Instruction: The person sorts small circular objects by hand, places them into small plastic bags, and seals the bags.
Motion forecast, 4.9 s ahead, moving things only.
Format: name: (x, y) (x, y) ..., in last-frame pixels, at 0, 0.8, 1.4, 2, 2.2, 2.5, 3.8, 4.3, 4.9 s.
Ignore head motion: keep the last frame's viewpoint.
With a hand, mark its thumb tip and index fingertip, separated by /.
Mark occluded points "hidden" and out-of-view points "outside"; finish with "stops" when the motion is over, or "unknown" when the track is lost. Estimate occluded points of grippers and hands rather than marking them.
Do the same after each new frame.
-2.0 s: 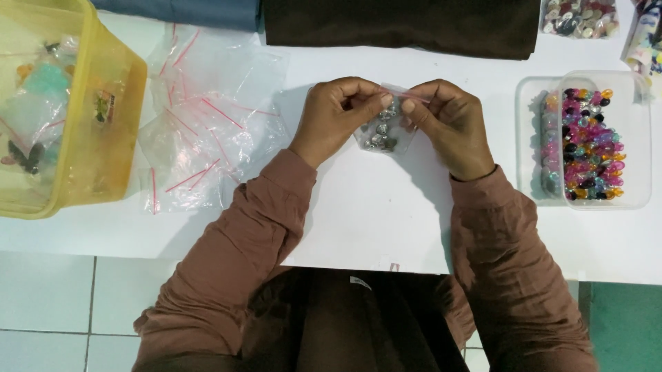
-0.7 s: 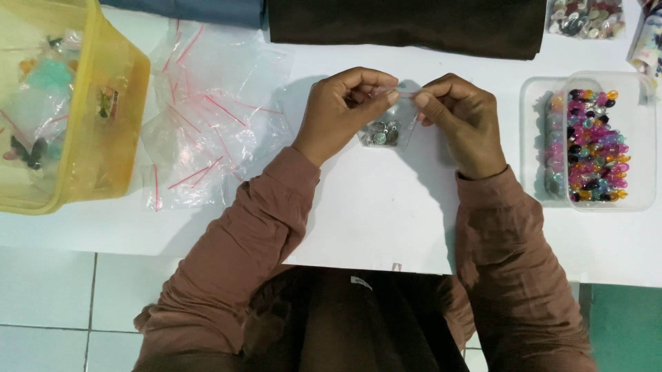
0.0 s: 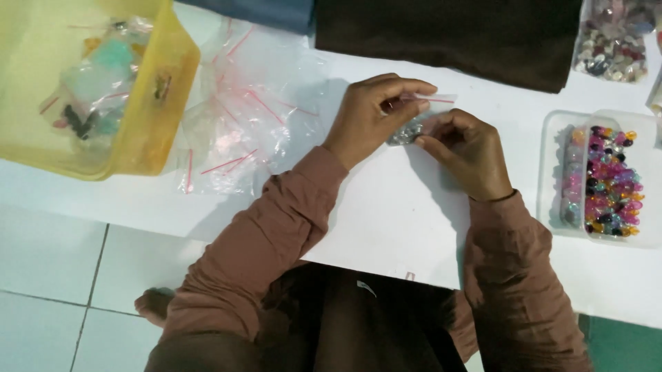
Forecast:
small zip bag of silver buttons: (417, 120) (95, 45) (108, 35) stops
left hand: (425, 106)/(431, 93) outside (71, 107)/(63, 72) (505, 235)/(553, 191) (556, 263)/(616, 237) (558, 259)/(602, 245) (606, 215)/(653, 201) (569, 158)/(574, 164) (612, 167)/(645, 156)
right hand: (416, 141)/(425, 131) (92, 32)/(65, 44) (211, 105)/(147, 58) (558, 199)/(571, 169) (647, 229)/(637, 208) (633, 220)/(612, 198) outside outside (648, 172)/(639, 157)

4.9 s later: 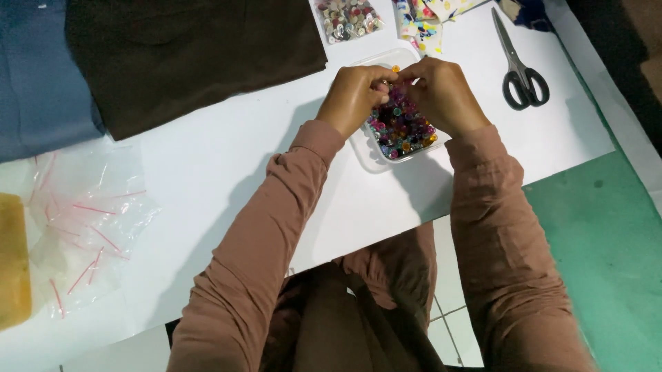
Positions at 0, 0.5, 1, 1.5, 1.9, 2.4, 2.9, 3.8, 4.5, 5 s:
bunch of pink buttons: hidden hidden (402, 90) (393, 93) (284, 133) (251, 151) (249, 151) (242, 154) stops
left hand: (383, 97)/(398, 77) (384, 82)/(397, 71) (378, 84)/(386, 66) (350, 95)/(355, 76) (243, 138)/(248, 122) (238, 168)/(226, 129) (245, 173)/(230, 131) (375, 118)/(384, 107) (377, 100)/(385, 104) (385, 109)/(390, 96)
right hand: (407, 87)/(394, 80) (387, 98)/(387, 92) (397, 100)/(388, 92) (390, 95)/(383, 87) (275, 145)/(263, 138) (245, 160)/(230, 144) (242, 158)/(231, 146) (400, 96)/(387, 91) (397, 100)/(381, 88) (394, 93)/(390, 87)

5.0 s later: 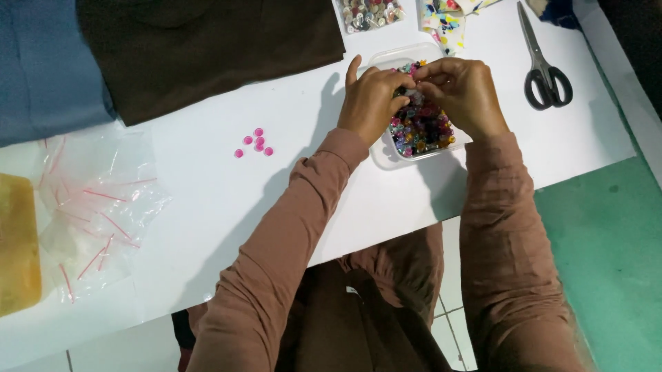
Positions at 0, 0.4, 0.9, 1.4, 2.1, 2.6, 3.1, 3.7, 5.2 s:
bunch of pink buttons: (255, 144) (255, 144) (255, 144) (265, 141) (274, 138) (276, 139) (276, 139) (276, 139) (274, 144)
orange button: hidden hidden hidden (263, 137) (258, 144) (282, 142) hidden hidden hidden
left hand: (406, 102)/(413, 90) (409, 93)/(418, 75) (360, 114)/(360, 87) (267, 162)/(244, 111) (269, 163)/(251, 116) (273, 161)/(254, 116) (296, 163)/(283, 122) (253, 166)/(240, 123) (250, 158)/(237, 127)
right hand: (418, 86)/(415, 80) (436, 82)/(432, 67) (386, 90)/(384, 78) (259, 141)/(248, 132) (266, 146)/(256, 138) (284, 140)/(279, 137) (408, 110)/(411, 100) (276, 144)/(263, 127) (260, 132)/(251, 131)

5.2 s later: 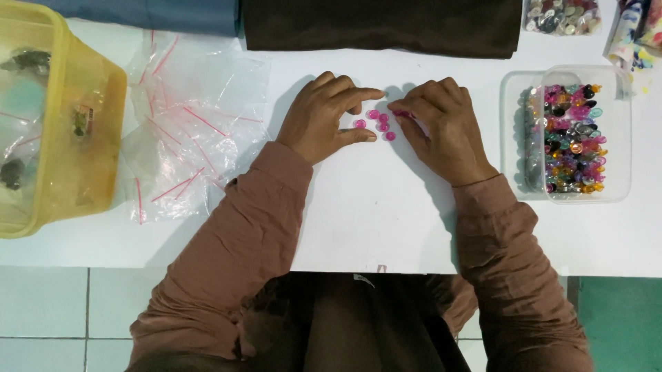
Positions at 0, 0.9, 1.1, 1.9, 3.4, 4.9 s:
bunch of pink buttons: (381, 122) (383, 120) (385, 120) (399, 116) stops
left hand: (373, 136)/(380, 98) (372, 136)/(380, 100) (372, 137)/(382, 81) (369, 128)/(385, 93) (373, 125)/(387, 105) (374, 126)/(390, 99)
right hand: (402, 113)/(395, 109) (394, 127)/(392, 121) (385, 126)/(374, 113) (421, 128)/(418, 103) (411, 116)/(398, 96) (410, 133)/(408, 110)

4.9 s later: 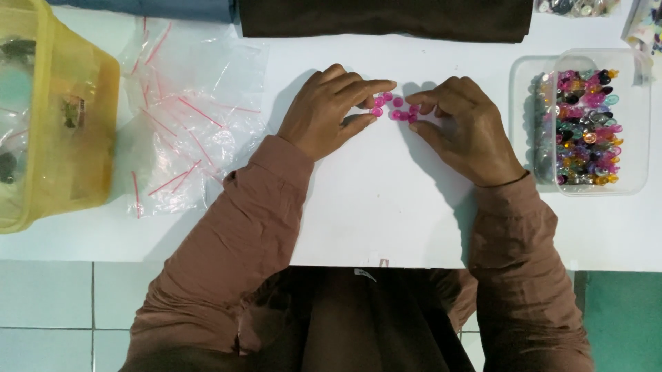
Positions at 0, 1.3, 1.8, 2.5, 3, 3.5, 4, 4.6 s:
empty clear zip bag: hidden hidden hidden hidden hidden hidden (116, 74) (145, 71)
left hand: (375, 116)/(391, 88) (376, 122)/(396, 90) (376, 116)/(390, 88) (376, 117)/(391, 85) (378, 123)/(391, 86) (345, 154)/(337, 106) (244, 164)/(214, 120) (239, 160)/(211, 121)
right hand: (412, 124)/(410, 99) (409, 122)/(412, 91) (407, 119)/(408, 95) (422, 121)/(421, 96) (428, 97)/(421, 82) (419, 91)/(421, 69) (152, 99)/(122, 68) (164, 61)/(170, 59)

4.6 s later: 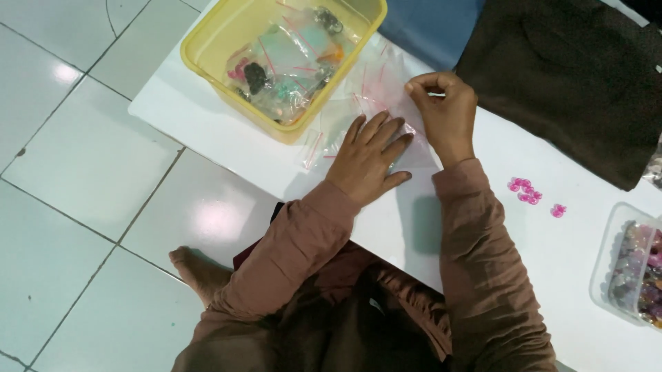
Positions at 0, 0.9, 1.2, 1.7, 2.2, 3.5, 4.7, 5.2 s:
empty clear zip bag: (395, 85) (454, 98) (510, 128) (564, 140) (561, 163) (553, 163) (541, 162) (544, 160)
left hand: (409, 174)/(410, 137) (407, 154)/(395, 113) (480, 162)/(474, 123) (561, 144)/(564, 143) (551, 159)/(551, 161) (550, 172)/(565, 153) (546, 181)/(566, 152) (545, 180)/(564, 147)
right hand: (409, 85)/(412, 86) (477, 104)/(469, 105) (536, 142)/(523, 143) (607, 165)/(617, 155) (564, 170)/(572, 166) (560, 173)/(558, 163) (588, 185)/(588, 175) (592, 180)/(595, 165)

